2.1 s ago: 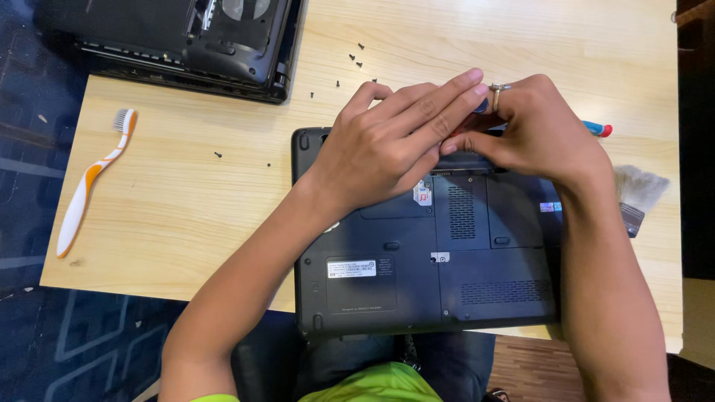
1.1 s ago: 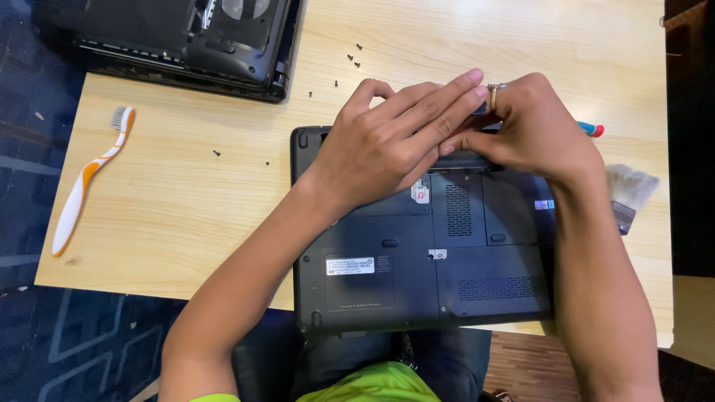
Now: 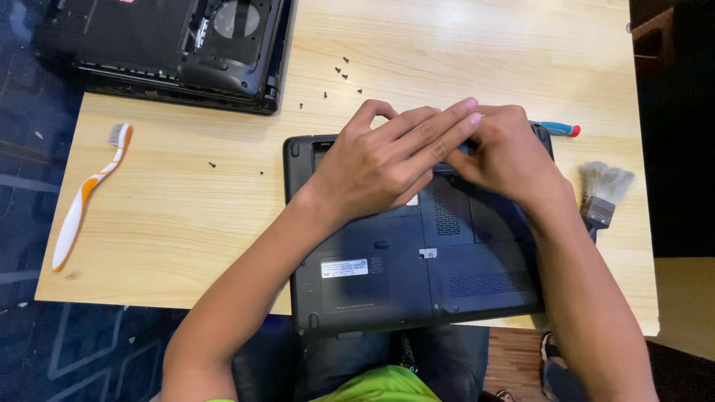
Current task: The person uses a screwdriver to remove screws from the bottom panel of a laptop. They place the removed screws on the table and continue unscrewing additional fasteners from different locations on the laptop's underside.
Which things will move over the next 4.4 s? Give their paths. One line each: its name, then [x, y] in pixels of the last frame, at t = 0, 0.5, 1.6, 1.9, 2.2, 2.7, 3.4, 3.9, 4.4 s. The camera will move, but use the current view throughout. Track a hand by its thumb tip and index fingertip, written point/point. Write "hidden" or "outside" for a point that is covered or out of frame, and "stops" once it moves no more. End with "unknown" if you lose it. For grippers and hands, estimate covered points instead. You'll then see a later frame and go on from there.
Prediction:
left hand: [438, 147]/[476, 115] [436, 146]/[477, 116] [430, 138]/[465, 101] [427, 141]/[475, 106] [420, 139]/[469, 103] [416, 143]/[470, 106] [419, 141]/[468, 105] [414, 137]/[456, 98] [416, 138]/[463, 104]
right hand: [452, 139]/[471, 147] [444, 140]/[472, 149] [422, 148]/[438, 125] [433, 135]/[467, 141] [431, 139]/[458, 144] [438, 136]/[472, 153] [433, 139]/[465, 151] [423, 150]/[420, 120] [435, 144]/[452, 158]

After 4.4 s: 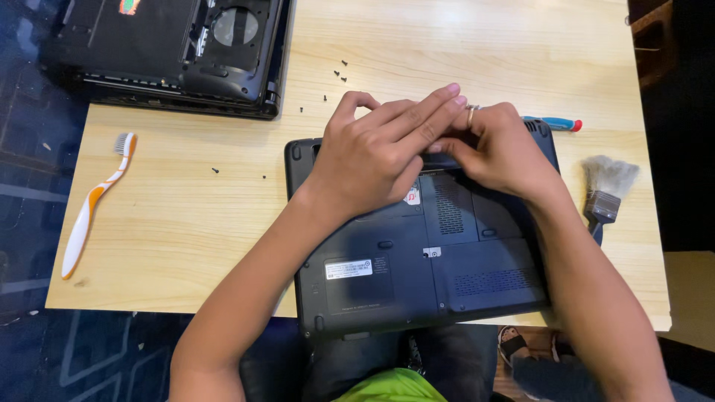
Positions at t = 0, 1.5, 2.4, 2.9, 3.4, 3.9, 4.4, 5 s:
red precision screwdriver: hidden [491, 88] [482, 96] [485, 94] [490, 97] [459, 187] [460, 186] [448, 211]
small black screw: [264, 176] [264, 176] [264, 176] [264, 176] hidden hidden hidden [364, 186]
left hand: [415, 137]/[460, 102] [278, 74]/[290, 59] [214, 56]/[225, 49] [229, 94]/[235, 107] [256, 178]/[256, 181] [311, 199]/[312, 198] [362, 201]/[365, 194] [360, 195]/[368, 191]
right hand: [435, 143]/[452, 156] [462, 89]/[472, 84] [466, 87]/[451, 79] [467, 87]/[457, 75] [477, 85]/[465, 77] [440, 206]/[443, 184] [436, 197]/[448, 188] [409, 224]/[425, 214]

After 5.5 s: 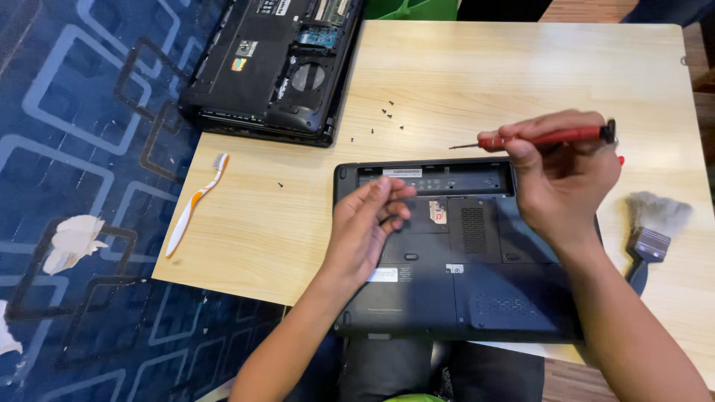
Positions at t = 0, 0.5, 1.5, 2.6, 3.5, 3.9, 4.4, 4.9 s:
red precision screwdriver: [536, 138] [524, 132] [519, 145] [559, 122] [566, 120] [569, 118] [563, 120] [547, 128]
small black screw: [451, 147] hidden hidden [497, 152] [497, 146] [497, 143] [499, 147] [507, 157]
left hand: [385, 182]/[404, 186] [521, 125]/[547, 101] [508, 140]/[525, 124] [484, 154]/[495, 152] [491, 147]/[493, 151] [493, 147]/[492, 151] [493, 150]/[497, 152] [475, 138]/[478, 131]
right hand: [512, 135]/[525, 132] [522, 153]/[527, 158] [512, 159]/[516, 160] [543, 125]/[553, 119] [545, 123]/[558, 117] [547, 120]/[559, 116] [534, 124]/[542, 123] [523, 134]/[530, 136]

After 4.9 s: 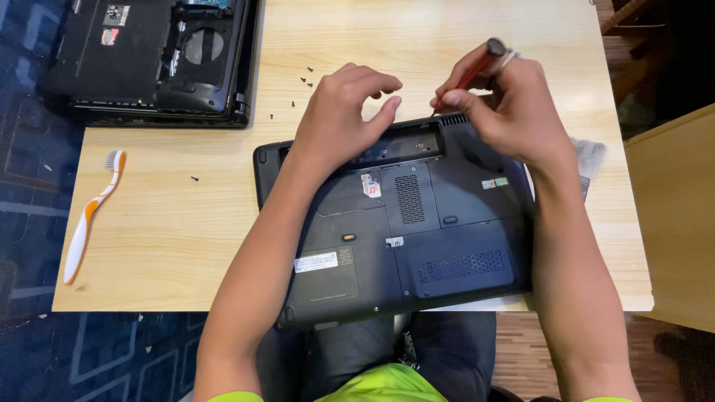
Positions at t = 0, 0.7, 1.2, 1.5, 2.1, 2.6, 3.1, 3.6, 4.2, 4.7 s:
red precision screwdriver: [466, 80] [453, 101] [452, 102] [450, 104] [446, 111] [441, 108] [430, 111] [422, 119] [427, 114] [435, 116]
left hand: [396, 100]/[399, 92] [425, 118]/[460, 78] [425, 117]/[459, 78] [429, 117]/[457, 76] [427, 109]/[451, 76] [421, 104]/[446, 68] [415, 105]/[442, 69] [398, 113]/[434, 84] [391, 116]/[431, 78] [411, 128]/[440, 78]
right hand: [443, 90]/[450, 92] [439, 119]/[437, 112] [439, 118]/[437, 111] [432, 124]/[437, 110] [435, 122]/[456, 123] [432, 125]/[448, 122] [426, 136]/[430, 130] [420, 137]/[419, 134] [408, 145]/[430, 122] [409, 143]/[445, 131]

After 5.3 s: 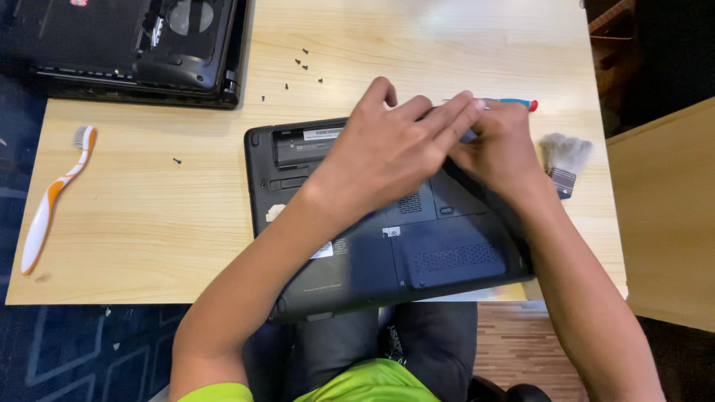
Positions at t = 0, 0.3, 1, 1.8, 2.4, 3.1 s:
left hand: [435, 129]/[476, 101] [412, 120]/[457, 78] [409, 118]/[452, 64] [410, 126]/[463, 80] [413, 120]/[460, 68] [421, 117]/[475, 64]
right hand: [453, 126]/[471, 137] [443, 123]/[473, 135] [436, 123]/[420, 91] [448, 127]/[471, 140] [445, 124]/[458, 134] [449, 118]/[449, 125]

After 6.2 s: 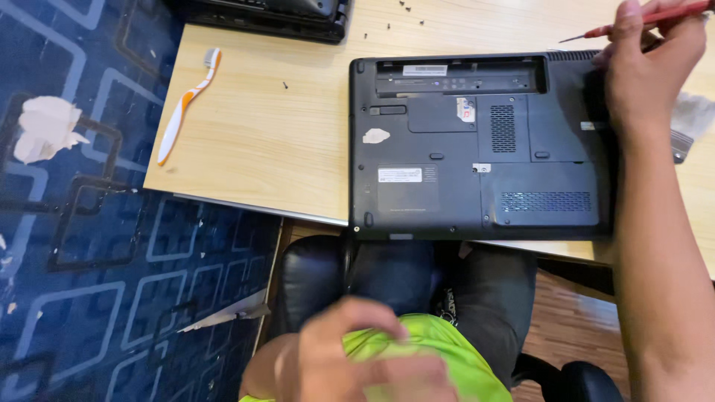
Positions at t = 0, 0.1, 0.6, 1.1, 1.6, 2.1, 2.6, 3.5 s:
red precision screwdriver: [646, 19] [635, 18] [632, 23] [560, 262] [548, 289] [565, 271] [564, 241] [513, 237]
small black screw: [285, 85] [285, 85] hidden hidden hidden [461, 240] [464, 221] [449, 225]
left hand: [370, 383]/[411, 358] [350, 251]/[381, 240] [290, 76]/[291, 79] [409, 211]/[404, 193] [438, 252]/[423, 228] [457, 244]/[453, 225] [414, 213]/[419, 192] [433, 227]/[439, 218]
right hand: outside/[644, 12] outside/[637, 10] [614, 9]/[630, 5] [526, 261]/[540, 252] [519, 288]/[538, 285] [534, 272]/[554, 263] [545, 241]/[556, 232] [493, 235]/[505, 234]

